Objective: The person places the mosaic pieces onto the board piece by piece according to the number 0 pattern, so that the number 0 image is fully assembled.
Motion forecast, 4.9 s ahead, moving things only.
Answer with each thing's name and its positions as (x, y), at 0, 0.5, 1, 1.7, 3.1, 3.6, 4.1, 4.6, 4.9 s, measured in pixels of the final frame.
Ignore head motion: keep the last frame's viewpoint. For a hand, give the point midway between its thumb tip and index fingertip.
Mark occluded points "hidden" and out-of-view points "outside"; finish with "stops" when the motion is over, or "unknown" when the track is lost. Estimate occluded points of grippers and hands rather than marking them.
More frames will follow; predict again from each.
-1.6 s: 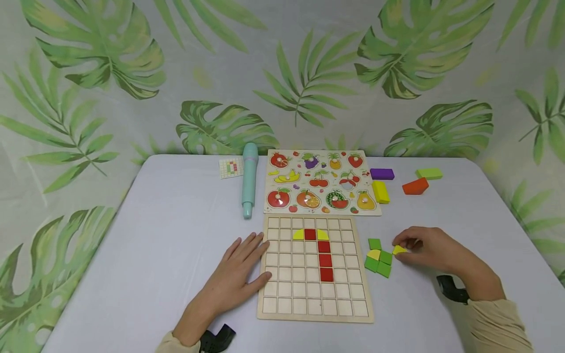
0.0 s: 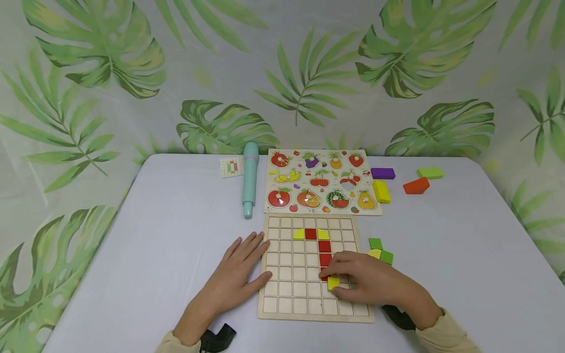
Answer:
green square tile: (375, 243) (375, 243) (375, 243) (375, 243) (382, 241) (380, 241) (361, 246) (338, 260) (325, 272)
right hand: (329, 283) (328, 289) (328, 289) (345, 268) (385, 243) (381, 242) (360, 249) (339, 263) (326, 275)

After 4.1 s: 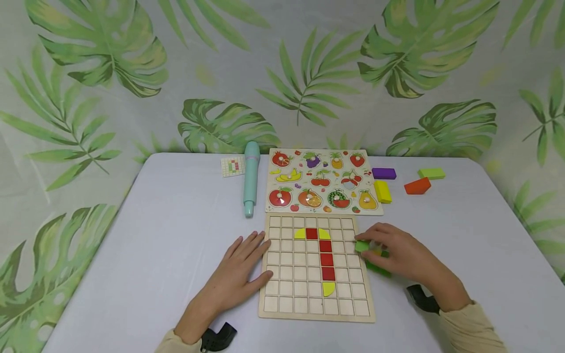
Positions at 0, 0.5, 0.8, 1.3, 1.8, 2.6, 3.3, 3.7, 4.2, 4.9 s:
green square tile: (362, 246) (339, 260) (326, 272) (317, 285) stops
yellow quarter-circle tile: (376, 254) (376, 254) (376, 254) (376, 254) (376, 254) (376, 254) (376, 249) (375, 248) (372, 247) (354, 251)
right hand: (361, 249) (340, 263) (327, 274) (318, 288) (316, 290) (354, 258) (375, 250) (377, 248) (371, 249) (355, 253)

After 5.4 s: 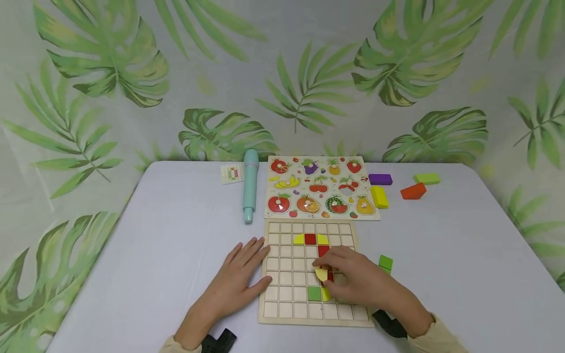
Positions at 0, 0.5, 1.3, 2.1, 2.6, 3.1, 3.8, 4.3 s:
yellow quarter-circle tile: (321, 274) (302, 290) stops
green square tile: (371, 268) (371, 268) (371, 268) (371, 268) (371, 268) (371, 267) (356, 259) (328, 265)
right hand: (322, 275) (302, 292) (299, 294) (332, 273) (359, 261) (370, 269) (357, 262) (330, 267)

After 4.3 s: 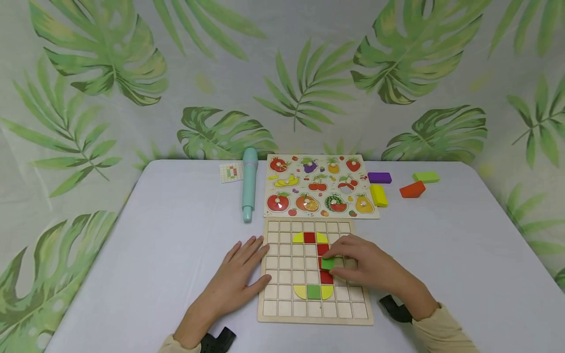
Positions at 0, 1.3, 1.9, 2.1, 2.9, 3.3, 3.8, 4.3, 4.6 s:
green square tile: (328, 264) (299, 276) stops
green square tile: (384, 259) (384, 259) (384, 259) (384, 259) (384, 259) (386, 261) (382, 256) (358, 247) (336, 247)
right hand: (329, 265) (306, 279) (338, 261) (349, 256) (382, 254) (386, 257) (382, 256) (358, 249) (339, 249)

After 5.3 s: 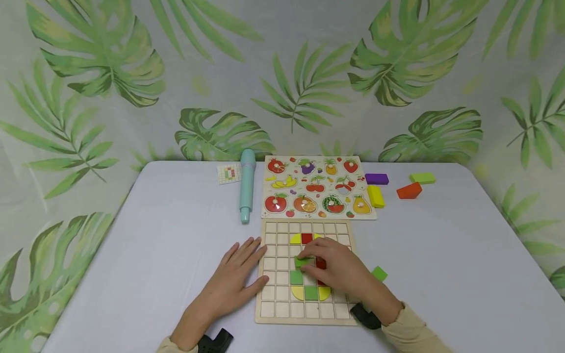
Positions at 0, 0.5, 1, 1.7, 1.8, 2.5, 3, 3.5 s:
green square tile: (380, 274) (380, 274) (380, 274) (380, 274) (380, 274) (375, 265) (340, 249) hidden
right hand: (303, 265) (301, 266) (305, 263) (357, 263) (363, 267) (375, 267) (339, 251) unknown

